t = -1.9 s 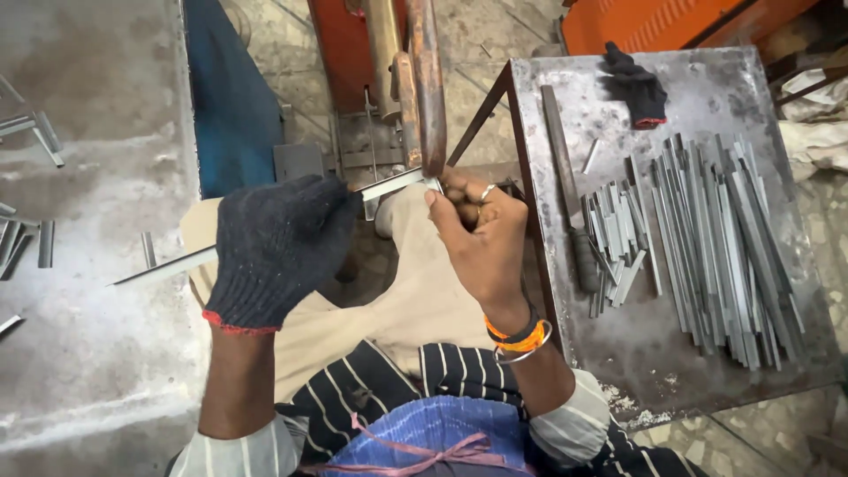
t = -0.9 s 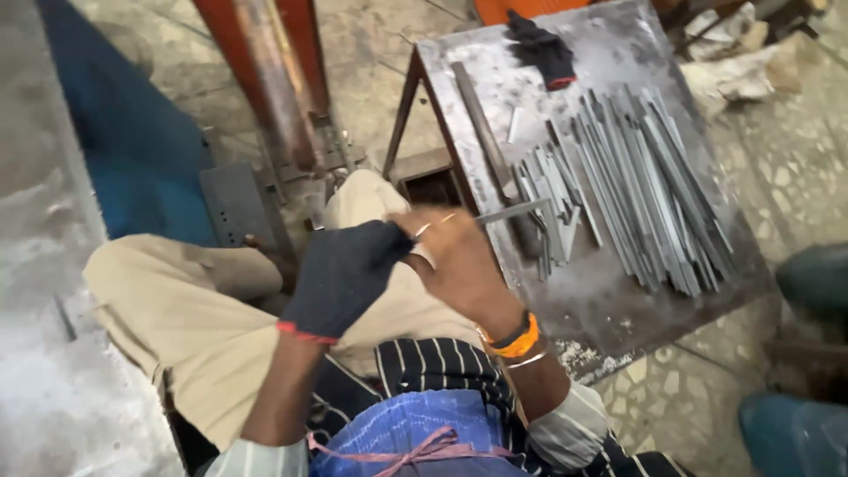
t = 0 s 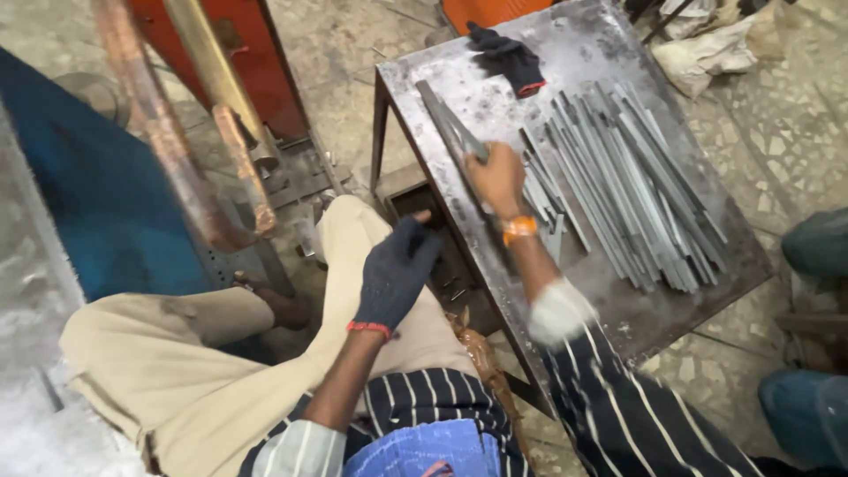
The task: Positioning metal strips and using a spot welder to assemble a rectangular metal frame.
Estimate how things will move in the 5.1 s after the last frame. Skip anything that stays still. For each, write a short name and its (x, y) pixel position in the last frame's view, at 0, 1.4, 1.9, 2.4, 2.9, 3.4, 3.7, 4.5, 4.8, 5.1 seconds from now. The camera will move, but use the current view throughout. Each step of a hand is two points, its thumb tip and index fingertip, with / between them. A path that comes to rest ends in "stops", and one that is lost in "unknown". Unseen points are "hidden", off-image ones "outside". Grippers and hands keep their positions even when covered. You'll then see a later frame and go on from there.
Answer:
long metal strip: (464, 139) (396, 243) (403, 242) (413, 229) (383, 270) (421, 288) (424, 294) (426, 310) (388, 338) (345, 357)
short metal strip: hidden (542, 280) (544, 273) (541, 256) (538, 244) (550, 306) (544, 327) (541, 373) (437, 473) outside
short metal strip: hidden (228, 282) (228, 294) (297, 274) (245, 246) (326, 219) (339, 208) (360, 203) (407, 194) (327, 198)
long metal strip: hidden hidden hidden hidden hidden hidden hidden (586, 147) (581, 178) (515, 217)
left hand: (434, 240)/(427, 216) (234, 295)/(214, 259) (239, 295)/(216, 266) (244, 319)/(309, 301) (385, 280)/(388, 253) (406, 283)/(416, 279) (406, 283)/(417, 280) (408, 288)/(421, 287) (391, 297)/(403, 310) (343, 332)/(307, 274)
right hand: (468, 154)/(482, 158) (312, 262)/(304, 228) (323, 260)/(322, 237) (357, 253)/(370, 236) (456, 270)/(437, 291) (567, 198)/(569, 197) (556, 192)/(559, 191) (590, 160)/(590, 158) (596, 148)/(580, 140) (500, 178)/(510, 139)

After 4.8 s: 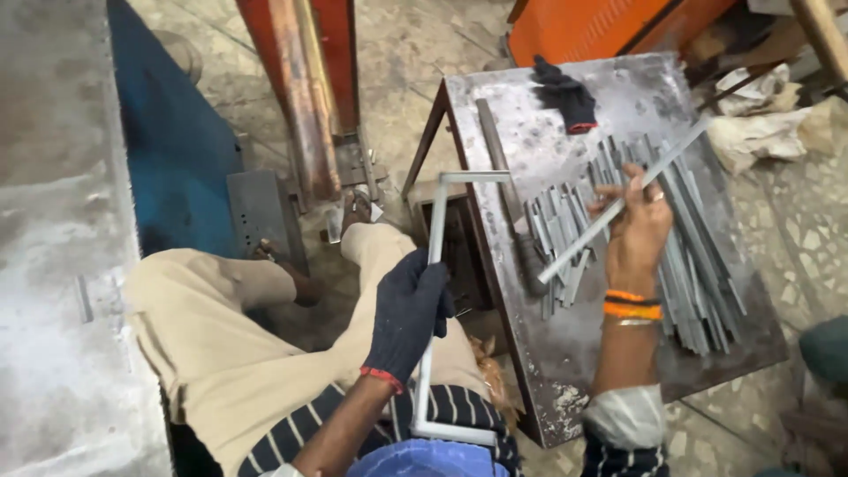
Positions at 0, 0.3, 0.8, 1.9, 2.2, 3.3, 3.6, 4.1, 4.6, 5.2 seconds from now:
long metal strip: (429, 302) (399, 301) (279, 332) (301, 328) (459, 213) (459, 240) (457, 238) (466, 241) (467, 249) (361, 320)
short metal strip: (454, 432) (453, 440) (374, 472) (418, 441) (559, 140) (568, 185) (565, 183) (577, 191) (574, 200) (479, 253)
short metal strip: (474, 176) (418, 156) (264, 168) (253, 186) (317, 218) (310, 207) (309, 206) (316, 204) (324, 216) (223, 308)
long metal strip: (625, 200) (567, 216) (385, 301) (378, 291) (431, 137) (444, 165) (447, 163) (453, 166) (454, 176) (347, 241)
left hand: (440, 265)/(447, 281) (403, 276)/(380, 221) (278, 303)/(237, 242) (294, 309)/(248, 259) (320, 252)/(290, 243) (322, 207)/(303, 178) (319, 201)/(301, 173) (325, 203)/(308, 172) (332, 212)/(294, 175) (357, 238)/(354, 235)
right hand: (645, 175)/(631, 166) (561, 176)/(575, 146) (363, 269)/(368, 213) (350, 258)/(347, 198) (381, 177)/(361, 146) (390, 186)/(355, 165) (389, 178)/(356, 161) (390, 184)/(357, 161) (404, 191)/(366, 172) (287, 263)/(240, 241)

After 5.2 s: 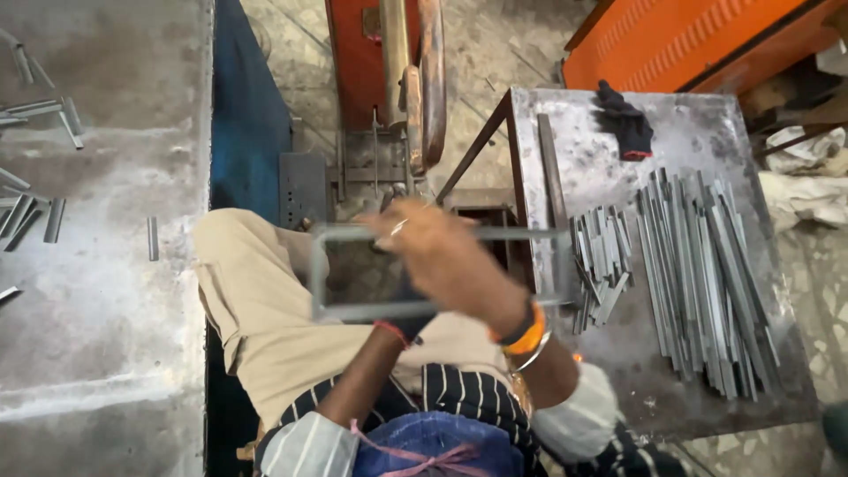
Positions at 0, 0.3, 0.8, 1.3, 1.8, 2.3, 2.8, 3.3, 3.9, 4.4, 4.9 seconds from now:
long metal strip: (437, 307) (374, 321) (309, 319) (308, 305) (275, 287) (290, 291) (297, 292) (277, 286) (37, 341) hidden hidden
short metal strip: (563, 265) (524, 259) (458, 250) (450, 251) (435, 232) (442, 230) (443, 229) (429, 214) hidden hidden hidden
short metal strip: (318, 272) (242, 317) (145, 306) (155, 281) (111, 256) (125, 270) (133, 275) (103, 271) hidden hidden hidden
long metal strip: (437, 232) (349, 245) (291, 240) (295, 228) (265, 204) (272, 210) (276, 216) (252, 204) hidden hidden hidden
left hand: (437, 231)/(433, 229) (438, 220)/(443, 214) (385, 224)/(394, 217) (298, 189)/(344, 223) (263, 162)/(309, 225) (262, 161)/(308, 230) (268, 162)/(311, 232) (246, 163)/(292, 227) (73, 353)/(47, 347) (350, 225)/(342, 219) (530, 280)/(522, 276)
right hand: (394, 240)/(360, 212) (461, 232)/(445, 206) (453, 244)/(458, 200) (446, 238)/(456, 197) (421, 225)/(443, 183) (432, 216)/(444, 184) (432, 213)/(437, 189) (416, 203)/(454, 171) (356, 299)/(365, 291) (515, 271)/(524, 271) (622, 253)/(625, 254)

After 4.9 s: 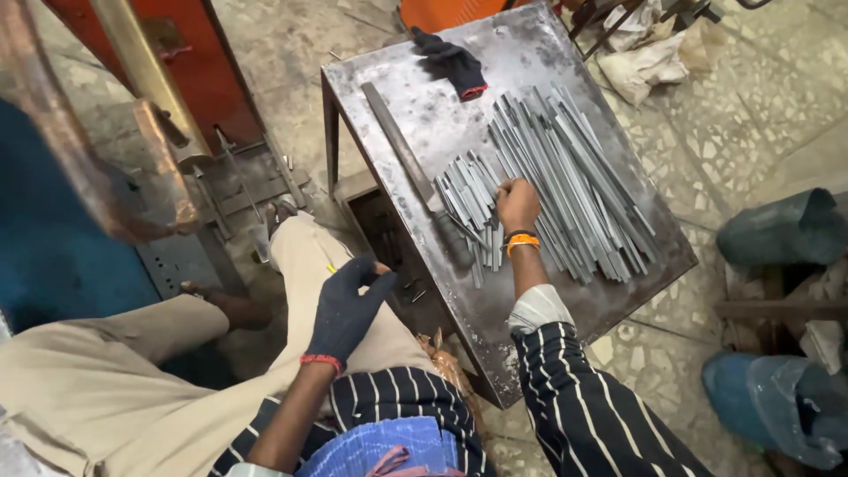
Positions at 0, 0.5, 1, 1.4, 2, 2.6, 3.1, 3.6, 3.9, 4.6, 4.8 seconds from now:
short metal strip: hidden hidden (400, 235) (411, 251) (417, 254) (406, 255) (406, 255) (402, 254) (400, 253) (378, 252) (359, 249)
long metal strip: hidden hidden hidden hidden hidden hidden hidden hidden hidden (544, 166) (529, 178)
left hand: (391, 277)/(385, 275) (419, 265)/(415, 270) (406, 228)/(415, 234) (417, 244)/(424, 248) (422, 249)/(429, 255) (411, 249)/(420, 250) (411, 250)/(419, 249) (406, 248)/(414, 249) (406, 247)/(415, 249) (382, 241)/(387, 232) (361, 253)/(356, 225)
right hand: (498, 190)/(502, 189) (505, 190)/(510, 195) (510, 194)/(524, 189) (545, 192)/(585, 181) (515, 175)/(547, 155) (526, 172)/(532, 165) (524, 172)/(529, 171) (512, 175)/(515, 176) (513, 171)/(515, 170) (525, 155)/(531, 155) (528, 144)/(537, 131)

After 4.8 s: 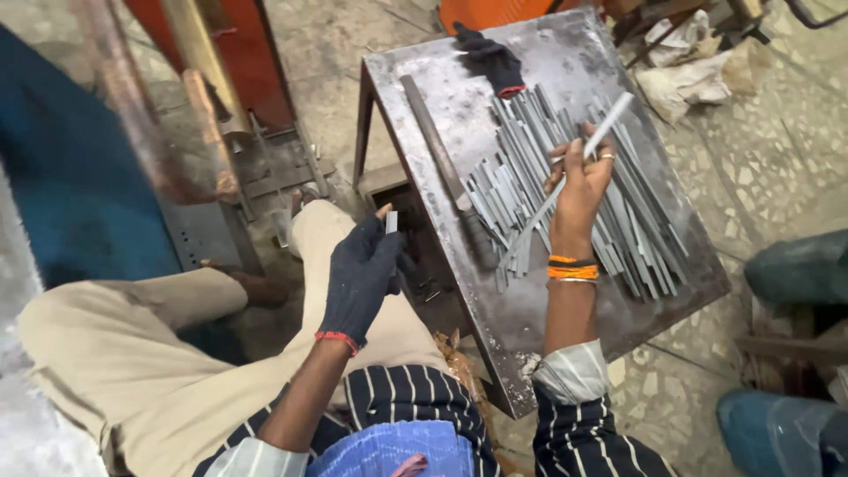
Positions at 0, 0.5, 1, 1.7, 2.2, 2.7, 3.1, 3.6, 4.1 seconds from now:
short metal strip: (392, 232) (208, 265) (208, 251) (210, 245) (208, 244) (227, 263) (277, 211) (447, 232) (470, 246)
long metal strip: (567, 179) (348, 198) (350, 204) (360, 196) (362, 198) (378, 216) (362, 225) (316, 263) (346, 258)
left hand: (395, 236)/(391, 209) (224, 276)/(190, 237) (214, 255)/(188, 226) (219, 246)/(183, 217) (215, 244)/(180, 216) (234, 264)/(201, 237) (294, 290)/(313, 312) (341, 267)/(353, 253) (355, 262)/(369, 254)
right hand: (570, 144)/(581, 132) (267, 220)/(249, 179) (262, 228)/(255, 203) (263, 221)/(256, 197) (264, 221)/(257, 197) (285, 237)/(280, 215) (311, 224)/(320, 221) (398, 272)/(390, 291) (485, 203)/(488, 200)

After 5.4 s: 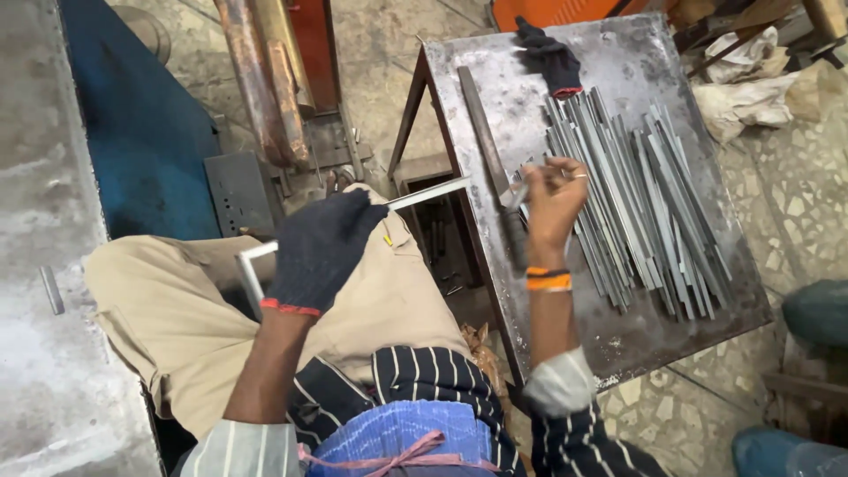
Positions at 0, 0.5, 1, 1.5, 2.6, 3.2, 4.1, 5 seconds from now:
short metal strip: (252, 285) (39, 342) outside outside (151, 303) (485, 292) (482, 329) (359, 457)
long metal strip: (355, 217) (202, 244) (105, 255) (94, 249) (281, 227) (422, 178) (433, 214) (253, 324)
short metal strip: (519, 191) (386, 225) (319, 200) (302, 190) (432, 218) (432, 52) (458, 88) (230, 150)
long metal strip: hidden hidden hidden hidden hidden hidden (668, 172) (356, 284)
left hand: (377, 211)/(366, 197) (276, 229)/(229, 245) (218, 223)/(174, 237) (196, 214)/(152, 233) (318, 223)/(301, 217) (429, 166)/(433, 155) (440, 196)/(446, 205) (255, 303)/(209, 247)
right hand: (531, 164)/(548, 160) (386, 218)/(391, 195) (314, 199)/(320, 177) (296, 187)/(304, 171) (427, 208)/(447, 163) (586, 196)/(589, 197) (675, 175)/(680, 174) (334, 273)/(341, 206)

